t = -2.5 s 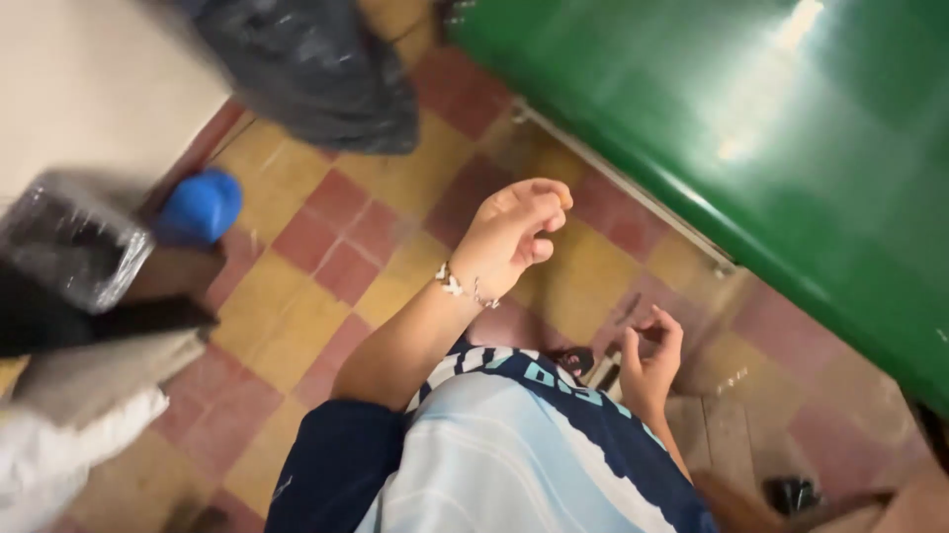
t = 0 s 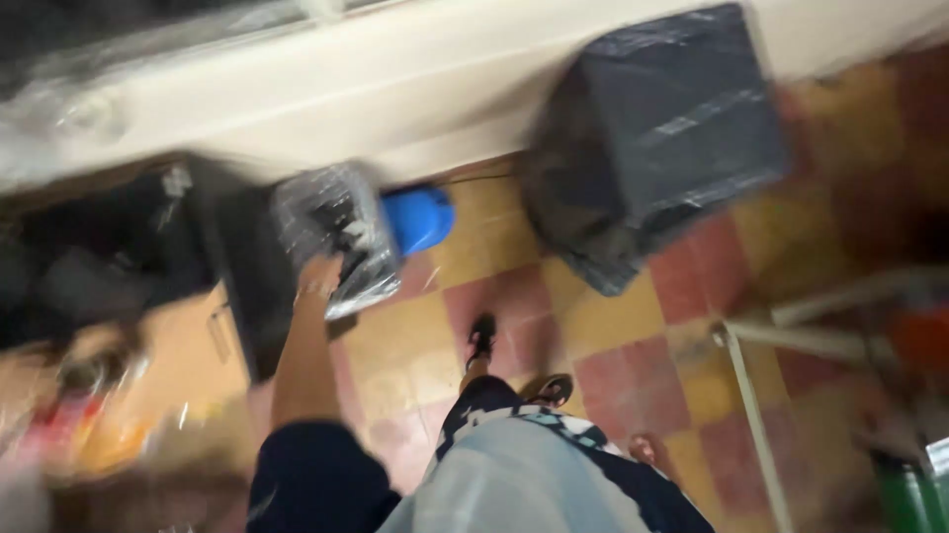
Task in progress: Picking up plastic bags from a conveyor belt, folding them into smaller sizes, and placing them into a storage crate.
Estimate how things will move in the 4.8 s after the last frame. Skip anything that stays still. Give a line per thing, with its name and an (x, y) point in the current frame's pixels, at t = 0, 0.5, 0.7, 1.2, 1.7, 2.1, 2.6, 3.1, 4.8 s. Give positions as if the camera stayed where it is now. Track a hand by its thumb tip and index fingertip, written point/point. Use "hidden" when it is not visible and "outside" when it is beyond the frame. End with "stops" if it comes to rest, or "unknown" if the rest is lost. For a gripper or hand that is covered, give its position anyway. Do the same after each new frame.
right hand: (629, 443)/(633, 427) outside outside outside outside outside outside outside outside

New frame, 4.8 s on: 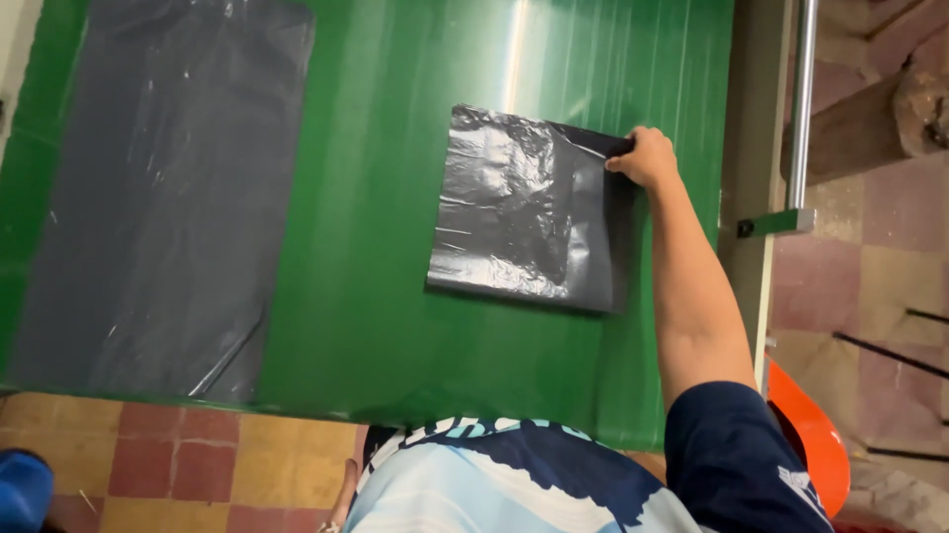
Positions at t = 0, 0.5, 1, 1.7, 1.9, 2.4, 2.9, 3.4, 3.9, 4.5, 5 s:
dark gray plastic bag: (531, 210) (539, 213) (536, 266) (532, 270) (538, 264) (550, 287) (553, 304) (543, 308) stops
dark gray plastic bag: (171, 192) (171, 192) (171, 192) (171, 192) (171, 192) (171, 192) (171, 192) (171, 219) (173, 221) (167, 268) (155, 260)
right hand: (606, 165)/(627, 146) (613, 189)/(624, 181) (615, 308)/(611, 313) (571, 274)/(613, 234) (515, 308)/(528, 261) (565, 330)/(557, 328) (531, 364)/(547, 343) (242, 431)/(185, 365) (222, 391)/(194, 358) (212, 351)/(238, 305) (167, 360)/(153, 355)

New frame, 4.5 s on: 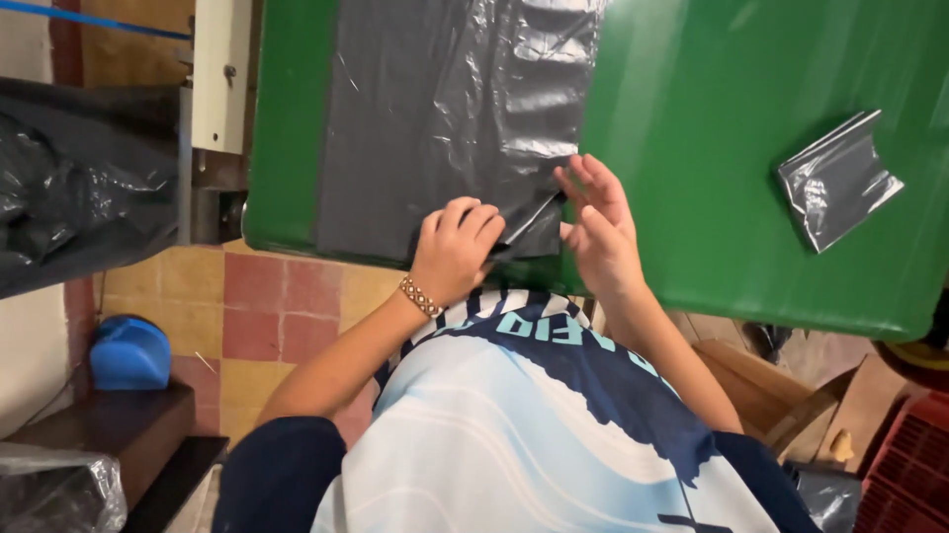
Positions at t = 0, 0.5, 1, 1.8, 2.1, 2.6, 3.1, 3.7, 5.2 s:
dark gray plastic bag: (460, 118) (456, 111) (503, 52) (503, 0) (502, 3) (516, 18) (512, 32) (499, 98) (818, 200)
left hand: (497, 253)/(498, 223) (470, 243)/(481, 220) (379, 187)/(388, 177) outside (389, 81)/(368, 44) (470, 87)/(446, 12) outside (414, 110)/(390, 50) (806, 167)/(789, 150)
right hand: (578, 209)/(584, 161) (521, 216)/(511, 211) (587, 218)/(590, 194) outside (590, 113)/(626, 71) (620, 50)/outside outside (570, 167)/(563, 149) (836, 234)/(894, 228)

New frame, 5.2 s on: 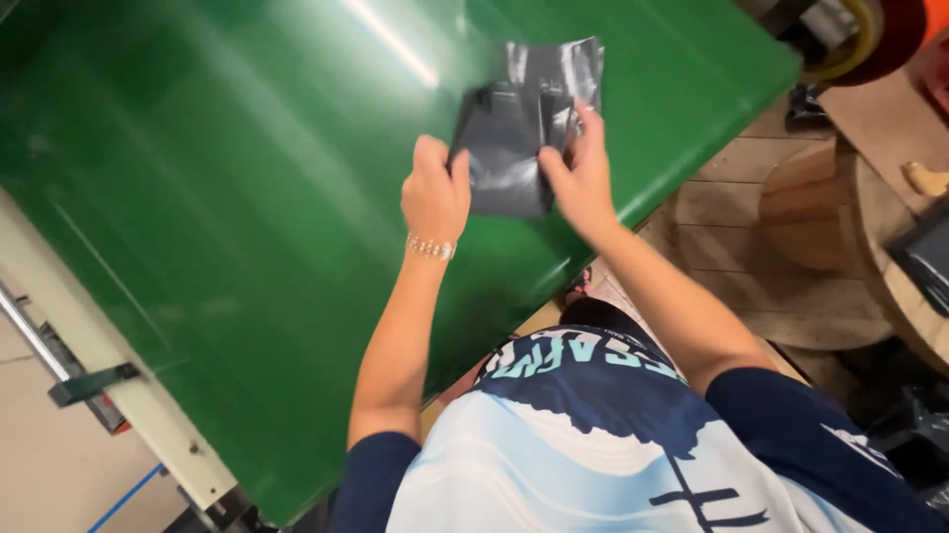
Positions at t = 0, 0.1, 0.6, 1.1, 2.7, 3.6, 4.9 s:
dark gray plastic bag: (560, 67) (545, 93) (534, 101) (643, 118) hidden hidden hidden
dark gray plastic bag: (507, 152) (539, 102) (548, 97) (686, 110) outside stops
left hand: (464, 157)/(445, 160) (489, 107)/(472, 114) (521, 93)/(490, 92) (633, 121)/(638, 110) (898, 184)/(908, 172) outside outside
right hand: (548, 152)/(575, 104) (576, 99)/(608, 47) (586, 89)/(606, 35) (707, 131)/(743, 34) outside outside outside

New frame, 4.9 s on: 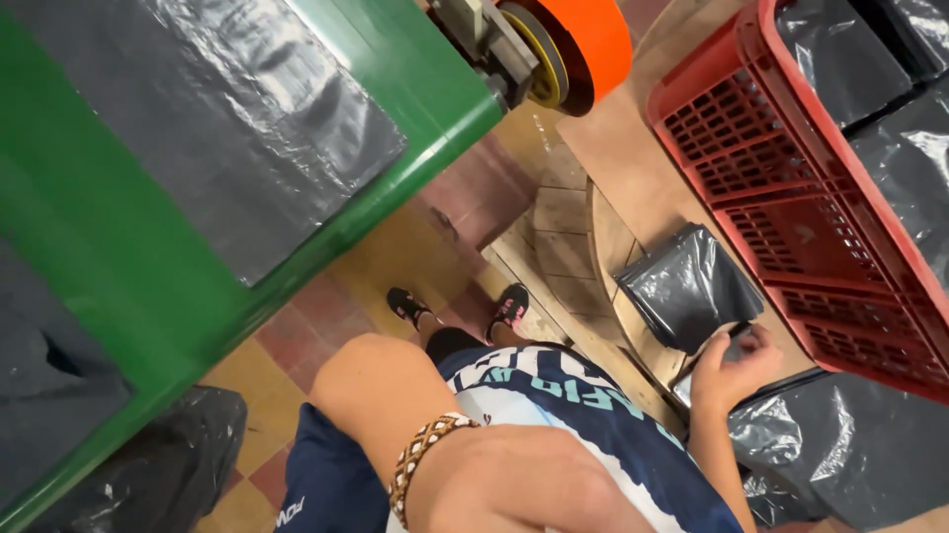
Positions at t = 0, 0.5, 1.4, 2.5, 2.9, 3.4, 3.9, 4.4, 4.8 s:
dark gray plastic bag: (222, 111) (222, 111) (222, 111) (131, 114) (211, 102) (201, 101) (181, 103) (210, 139) (193, 140)
small yellowish piece of bread: hidden (639, 192) (622, 180) stops
left hand: (632, 496)/(652, 470) (640, 201)/(626, 181) (372, 350)/(374, 368) (136, 274)/(140, 264) (42, 77)/(43, 82) (73, 67)/(58, 68) (40, 110)/(137, 96) (140, 185)/(122, 176) (229, 149)/(182, 110)
right hand: (731, 338)/(740, 341) (719, 341)/(749, 335) (371, 162)/(382, 130) (315, 154)/(292, 115) outside (208, 7)/outside outside (302, 113)/(283, 107) (171, 169)/(149, 110)

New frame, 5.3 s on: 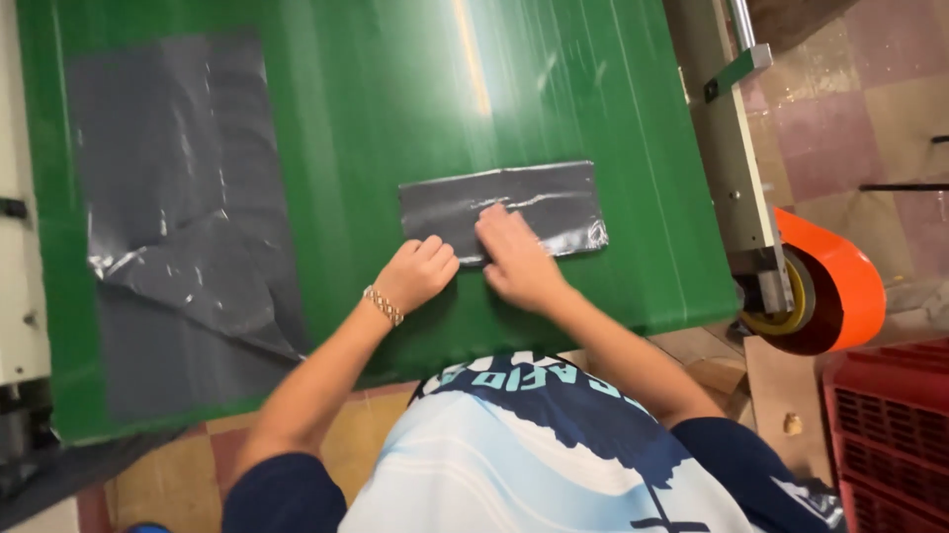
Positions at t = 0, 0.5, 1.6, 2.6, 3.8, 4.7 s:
dark gray plastic bag: (503, 213) (536, 231) (498, 249) stops
dark gray plastic bag: (185, 225) (185, 225) (220, 274) (176, 293) (158, 257) (197, 209)
left hand: (455, 271)/(448, 270) (493, 200)/(489, 215) (145, 269)/(162, 260) (80, 372)/(81, 371) (74, 414)/(73, 403) (83, 220)/(66, 216)
right hand: (497, 264)/(487, 222) (563, 264)/(555, 265) (277, 371)/(277, 322) (277, 393)/(244, 344) (316, 353)/(284, 341) (252, 132)/(271, 114)

